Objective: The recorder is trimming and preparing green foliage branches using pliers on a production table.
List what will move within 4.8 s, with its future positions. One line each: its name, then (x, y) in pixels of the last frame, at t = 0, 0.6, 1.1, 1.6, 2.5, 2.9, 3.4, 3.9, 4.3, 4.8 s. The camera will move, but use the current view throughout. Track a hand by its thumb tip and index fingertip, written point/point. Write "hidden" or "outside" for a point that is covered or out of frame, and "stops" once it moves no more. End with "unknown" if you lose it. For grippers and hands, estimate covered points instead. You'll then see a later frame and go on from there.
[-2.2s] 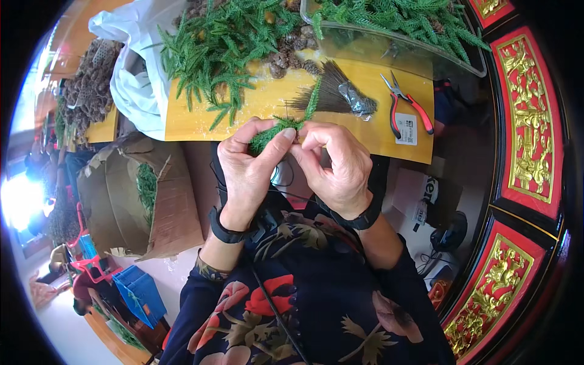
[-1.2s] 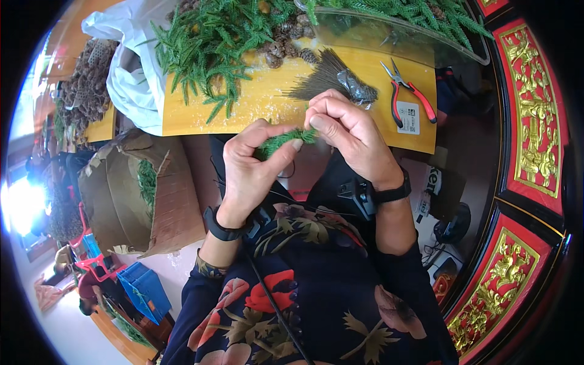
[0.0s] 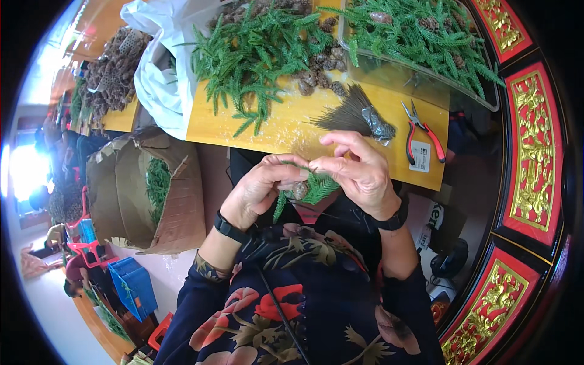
green fir sprig with pine cone: (304, 187) (304, 174) (301, 193) (301, 185) (301, 197) (302, 177) (306, 177) (303, 195) (299, 200) (295, 188)
red-handled needle-nose pliers: (419, 127) (419, 127) (419, 127) (419, 127) (419, 127) (419, 127) (412, 130) (376, 161) (338, 175) (335, 169)
left hand: (301, 172)/(308, 167) (307, 179)/(310, 172) (295, 182)/(303, 175) (307, 186)/(309, 181) (301, 180)/(305, 176) (306, 172)/(305, 171) (306, 167)/(308, 162) (298, 180)/(305, 175) (294, 186)/(299, 180) (296, 173)/(298, 173)
right hand: (325, 167)/(318, 160) (324, 170)/(322, 159) (326, 174)/(308, 169) (322, 177)/(315, 168) (324, 181)/(314, 172) (337, 157)/(340, 145) (406, 151)/(425, 130) (371, 166)/(378, 152) (349, 180)/(343, 164) (348, 181)/(346, 167)

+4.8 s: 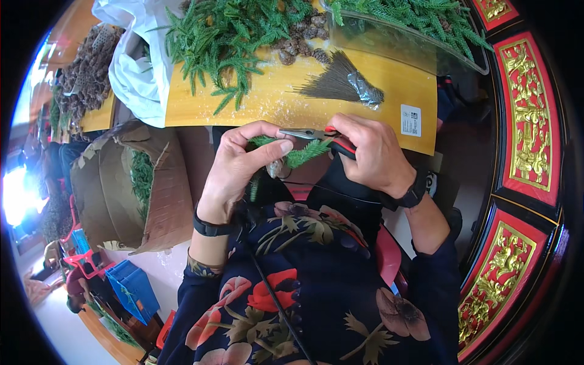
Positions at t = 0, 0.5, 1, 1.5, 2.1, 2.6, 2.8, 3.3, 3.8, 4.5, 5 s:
green fir sprig with pine cone: (285, 159) (284, 156) (284, 155) (277, 139) (281, 141) (279, 141) (278, 143) (271, 140) (251, 138) (261, 132) (263, 137)
red-handled needle-nose pliers: (327, 136) (326, 133) (324, 130) (319, 129) (310, 137) (311, 134) (311, 135) (303, 125) (277, 103) (291, 116) (294, 122)
left hand: (284, 143)/(287, 142) (284, 139)/(288, 137) (281, 140)/(288, 133) (272, 131)/(271, 129) (274, 129)/(274, 126) (274, 132)/(277, 123) (272, 134)/(277, 125) (264, 128)/(269, 119) (235, 115)/(244, 108) (255, 125)/(256, 111) (257, 129)/(259, 117)
right hand: (341, 148)/(337, 134) (332, 150)/(334, 128) (333, 145)/(331, 127) (315, 148)/(327, 140) (312, 156)/(327, 145) (315, 152)/(328, 142) (316, 151)/(328, 142) (311, 137)/(321, 126) (299, 93)/(299, 87) (305, 138)/(297, 125) (307, 145)/(308, 140)

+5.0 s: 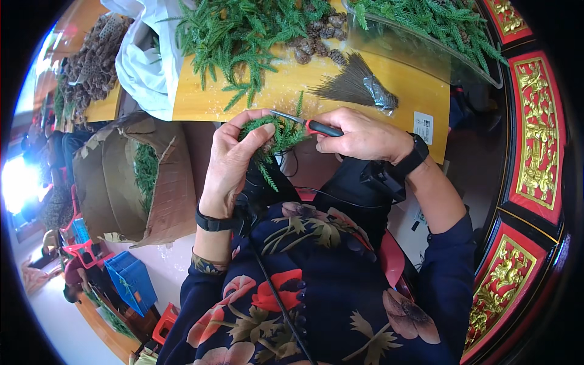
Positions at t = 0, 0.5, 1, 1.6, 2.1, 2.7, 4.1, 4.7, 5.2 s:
green fir sprig with pine cone: (276, 137) (277, 141) (278, 144) (280, 144) (282, 148) (295, 134) (396, 2) stops
red-handled needle-nose pliers: (309, 124) (311, 129) (311, 130) (313, 131) (305, 138) (320, 136) (443, 96) (409, 102) (410, 105)
left hand: (270, 128)/(271, 116) (269, 130)/(274, 116) (271, 128)/(274, 116) (268, 130)/(277, 119) (273, 135)/(274, 126) (293, 136)/(291, 118) (272, 150)/(278, 140) (320, 99)/(314, 77) (366, 41)/(367, 5)
right hand: (319, 147)/(321, 142) (323, 153)/(313, 143) (321, 150)/(318, 144) (325, 149)/(318, 134) (318, 154)/(316, 140) (323, 156)/(327, 145) (427, 95)/(439, 79) (404, 111)/(421, 99) (411, 116)/(424, 101)

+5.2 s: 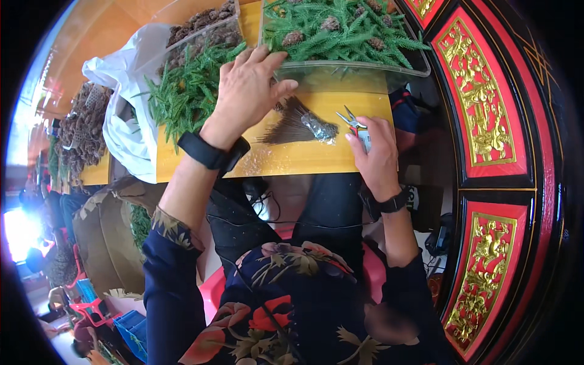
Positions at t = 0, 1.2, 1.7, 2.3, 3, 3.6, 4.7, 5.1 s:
small brown pine cone: (277, 106) (277, 106) (277, 106) (277, 106) (297, 103) (298, 124) (308, 139) (225, 165)
left hand: (291, 86)/(285, 54) (217, 206)/(221, 198) (208, 206)/(209, 200) (207, 205)/(207, 199) (210, 196)/(209, 192) (214, 191)/(214, 184) (193, 200)/(195, 190) (211, 175)/(209, 146)
right hand: (352, 137)/(360, 120) (304, 138)/(304, 131) (312, 134)/(313, 133) (283, 126)/(287, 125) (300, 108)/(308, 103) (295, 130)/(300, 125) (309, 150)/(315, 143) (233, 170)/(239, 160)

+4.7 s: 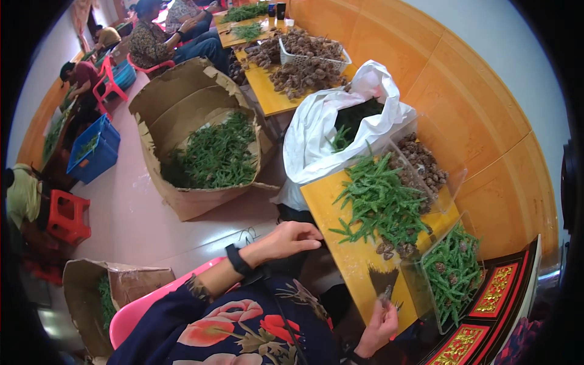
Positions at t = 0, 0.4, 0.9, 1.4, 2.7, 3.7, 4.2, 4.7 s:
small brown pine cone: (384, 298) (360, 267) (366, 267) (351, 246) (352, 261) (352, 268) (353, 271) (348, 276)
thin brown wire: hidden hidden hidden (360, 261) (358, 266) (359, 273) stops
left hand: (318, 244)/(320, 238) (359, 269)/(371, 254) (369, 274)/(376, 269) (351, 253)/(357, 238) (350, 270)/(357, 253) (351, 261)/(361, 262) (351, 268)/(360, 267) (351, 266)/(356, 270)
right hand: (379, 303)/(382, 302) (357, 272)/(362, 270) (364, 274)/(368, 271) (365, 272)/(367, 266) (359, 271)/(365, 269) (363, 277)/(366, 276) (363, 277)/(366, 277) (362, 280)/(361, 279)

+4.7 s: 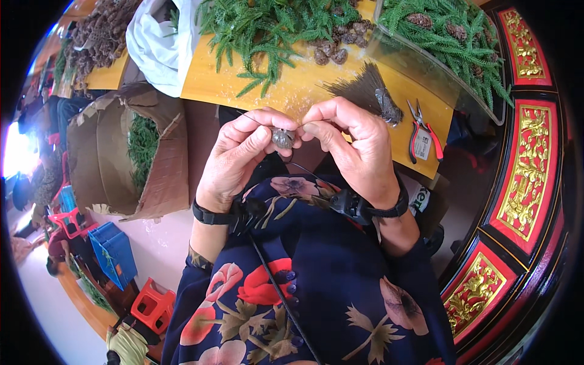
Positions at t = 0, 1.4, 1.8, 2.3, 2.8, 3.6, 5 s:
small brown pine cone: (283, 138) hidden (274, 133) (307, 123) (320, 120) hidden (301, 114)
thin brown wire: (294, 129) hidden hidden hidden hidden hidden (311, 100)
left hand: (264, 126)/(289, 120) (307, 121)/(317, 128) (279, 117)/(286, 123) (316, 111)/(319, 126) (329, 112)/(332, 125) (332, 114)/(326, 114) (307, 118)/(306, 126)
right hand: (310, 125)/(308, 125) (322, 102)/(321, 106) (295, 115)/(292, 113) (329, 110)/(320, 105) (333, 115)/(324, 109) (344, 107)/(340, 98) (317, 115)/(314, 109)

